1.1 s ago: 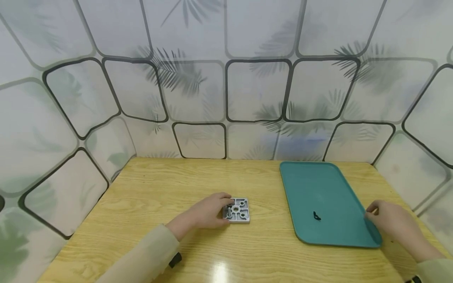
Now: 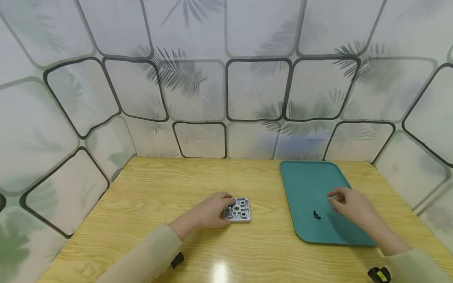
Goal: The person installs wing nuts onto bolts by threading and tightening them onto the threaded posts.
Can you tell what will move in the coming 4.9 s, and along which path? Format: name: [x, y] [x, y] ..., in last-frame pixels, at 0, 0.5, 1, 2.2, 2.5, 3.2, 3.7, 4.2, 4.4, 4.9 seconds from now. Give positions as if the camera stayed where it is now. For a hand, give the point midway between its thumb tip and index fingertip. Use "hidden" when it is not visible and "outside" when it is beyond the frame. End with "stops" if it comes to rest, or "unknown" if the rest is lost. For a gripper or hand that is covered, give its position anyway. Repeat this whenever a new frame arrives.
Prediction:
right hand: [328, 197] [318, 203] [315, 210] [315, 214] [315, 214] [315, 214] [315, 214] [316, 214] [316, 214] [312, 210]

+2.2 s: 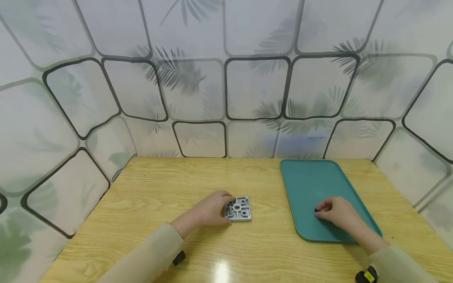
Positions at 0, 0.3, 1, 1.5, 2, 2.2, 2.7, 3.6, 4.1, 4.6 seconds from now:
small black wing nut: [316, 211] [316, 210] [317, 211] [316, 211] [317, 211] [317, 211] [313, 207] [275, 198] [252, 199] [238, 200]
right hand: [315, 212] [316, 212] [316, 212] [316, 212] [316, 212] [316, 213] [312, 208] [274, 200] [252, 200] [239, 200]

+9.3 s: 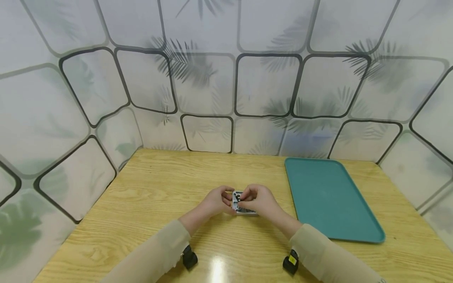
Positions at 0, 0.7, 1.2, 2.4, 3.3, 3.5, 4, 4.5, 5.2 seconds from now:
right hand: [240, 202] [243, 193] [239, 195] [238, 197] [239, 200] [239, 201] [241, 202] [241, 191] [238, 197]

